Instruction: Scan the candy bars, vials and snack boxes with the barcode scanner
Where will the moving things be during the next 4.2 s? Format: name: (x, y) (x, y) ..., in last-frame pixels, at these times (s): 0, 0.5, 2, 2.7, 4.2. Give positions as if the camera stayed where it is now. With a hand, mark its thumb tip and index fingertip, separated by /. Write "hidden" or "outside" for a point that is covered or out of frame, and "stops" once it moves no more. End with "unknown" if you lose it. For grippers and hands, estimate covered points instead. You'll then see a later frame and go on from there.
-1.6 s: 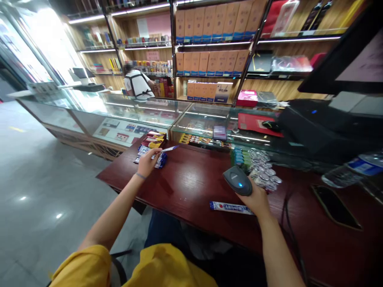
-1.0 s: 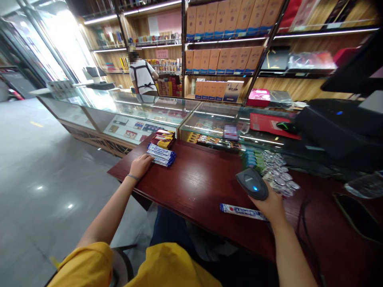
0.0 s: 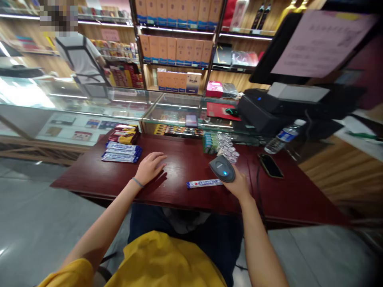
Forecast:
dark gray barcode scanner: (223, 169) (251, 186) (198, 156) (203, 154) (202, 156)
blue and white candy bar: (205, 183) (209, 183) (171, 140) (162, 133) (123, 153)
left hand: (165, 164)/(167, 157) (207, 190)/(208, 178) (169, 141)/(170, 142) (159, 137)/(160, 135) (115, 159)/(118, 155)
right hand: (221, 177)/(224, 164) (247, 195)/(251, 182) (199, 162)/(199, 153) (203, 161)/(204, 151) (203, 162)/(204, 152)

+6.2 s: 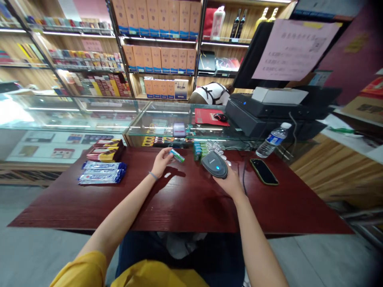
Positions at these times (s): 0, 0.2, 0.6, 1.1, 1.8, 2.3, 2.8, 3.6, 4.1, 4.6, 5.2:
dark gray barcode scanner: (215, 165) (204, 163) (184, 174) (183, 179) (187, 175) (188, 174) (189, 173) (219, 160) (222, 159) (213, 161) (182, 180)
green vial with blue cap: (177, 155) (160, 156) (148, 156) (148, 156) (128, 143) stops
green vial with blue cap: (197, 155) (197, 155) (197, 155) (197, 155) (197, 155) (197, 155) (197, 155) (197, 155) (198, 153) (168, 156) (153, 157)
left hand: (173, 155)/(172, 150) (156, 153)/(157, 148) (147, 150)/(149, 147) (146, 150)/(148, 147) (128, 143)/(130, 139) (125, 143)/(128, 140) (125, 142)/(128, 138) (193, 158)/(195, 148) (199, 159)/(201, 153) (165, 154)/(163, 148) (152, 151)/(155, 149)
right hand: (213, 175)/(216, 162) (203, 171)/(205, 158) (188, 181)/(185, 169) (187, 186)/(182, 175) (190, 182)/(187, 171) (191, 180)/(188, 170) (191, 180)/(188, 170) (215, 167)/(216, 159) (216, 167)/(218, 159) (208, 169)/(211, 158) (188, 187)/(183, 174)

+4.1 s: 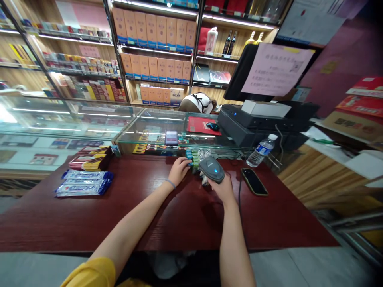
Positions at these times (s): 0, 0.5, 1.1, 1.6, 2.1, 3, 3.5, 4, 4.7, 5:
dark gray barcode scanner: (212, 169) (203, 172) (172, 191) (173, 192) (176, 189) (178, 187) (186, 181) (210, 170) stops
green vial with blue cap: (189, 162) (158, 165) (142, 165) (142, 166) (126, 150) (115, 152) stops
green vial with blue cap: hidden (188, 160) (188, 160) (188, 160) (188, 160) (188, 160) (188, 160) (188, 160) (189, 159) (180, 162)
left hand: (190, 168)/(192, 163) (155, 163)/(154, 157) (142, 160)/(145, 157) (141, 161)/(144, 157) (124, 147)/(121, 141) (112, 152)/(115, 149) (120, 151)/(124, 145) (178, 163)/(180, 155) (189, 163)/(192, 159) (179, 162)/(180, 157)
right hand: (207, 177)/(208, 169) (198, 180)/(201, 168) (178, 199)/(172, 184) (179, 199)/(173, 187) (180, 196)/(176, 184) (181, 195)/(177, 182) (187, 188)/(187, 177) (205, 178)/(208, 169) (208, 178)/(211, 167) (205, 179)/(209, 167)

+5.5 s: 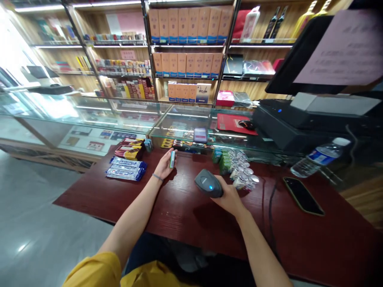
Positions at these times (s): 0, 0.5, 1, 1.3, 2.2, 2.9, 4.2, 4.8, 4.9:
dark gray barcode scanner: (209, 184) (203, 189) (205, 187) (206, 187) (209, 185) (240, 173) (214, 179) (203, 189) (204, 188)
green vial with blue cap: (173, 159) (172, 159) (165, 149) (148, 145) (147, 147) stops
green vial with blue cap: (217, 156) (217, 156) (217, 156) (217, 156) (217, 156) (217, 156) (174, 159) (172, 158) (171, 158)
left hand: (172, 153)/(173, 149) (170, 152)/(173, 149) (167, 146)/(165, 142) (146, 147)/(151, 143) (144, 148)/(148, 144) (198, 151)/(200, 146) (172, 155)/(173, 150) (170, 153)/(174, 150) (169, 153)/(173, 150)
right hand: (212, 193)/(211, 177) (209, 198)/(204, 186) (210, 197)/(205, 183) (209, 195)/(206, 183) (212, 192)/(209, 180) (234, 181)/(238, 170) (215, 189)/(215, 175) (208, 197)/(205, 189) (209, 197)/(205, 185)

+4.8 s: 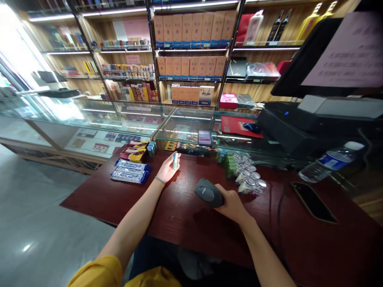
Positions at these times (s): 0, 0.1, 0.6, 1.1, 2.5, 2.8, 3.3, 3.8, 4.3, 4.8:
dark gray barcode scanner: (209, 193) (210, 193) (213, 188) (215, 188) (241, 179) (249, 178) (265, 177) (259, 175) (238, 177) (207, 193)
green vial with blue cap: (176, 161) (175, 161) (171, 152) (148, 152) stops
green vial with blue cap: (220, 157) (220, 157) (220, 157) (220, 157) (220, 157) (220, 157) (220, 157) (220, 155) (188, 164) (177, 162)
left hand: (174, 156)/(178, 153) (174, 156)/(178, 153) (172, 150)/(171, 142) (148, 153)/(151, 149) (151, 151)/(152, 146) (179, 151)/(180, 147) (219, 161)/(224, 151) (224, 160)/(225, 155) (188, 162)/(188, 159) (176, 158)/(179, 157)
right hand: (214, 202)/(211, 193) (215, 201)/(211, 189) (216, 198)/(214, 186) (215, 196)/(215, 183) (236, 188)/(242, 174) (245, 187)/(249, 174) (259, 187)/(264, 178) (255, 185)/(260, 175) (234, 186)/(240, 174) (211, 202)/(207, 184)

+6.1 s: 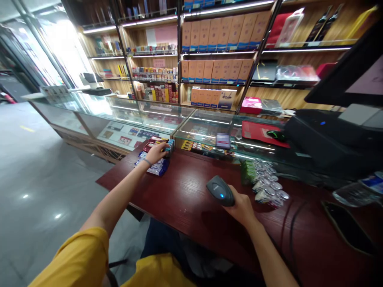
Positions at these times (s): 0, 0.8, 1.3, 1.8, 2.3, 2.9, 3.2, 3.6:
dark gray barcode scanner: (220, 191) (224, 191) (230, 188) (272, 196) (304, 215) (290, 205) (251, 189) (224, 195)
green vial with green cap: (248, 179) (248, 179) (248, 179) (248, 179) (247, 176) (228, 173) (200, 164) (192, 162)
left hand: (167, 152)/(169, 147) (165, 151)/(169, 148) (171, 151)/(174, 147) (226, 169)/(231, 162) (247, 183)/(256, 174) (229, 172)/(228, 164) (200, 159)/(200, 155) (193, 156)/(195, 154)
right hand: (224, 199)/(222, 186) (225, 199)/(225, 185) (231, 196)/(231, 185) (270, 207)/(273, 192) (301, 227)/(305, 211) (284, 215)/(288, 202) (249, 198)/(254, 185) (229, 205)/(227, 186)

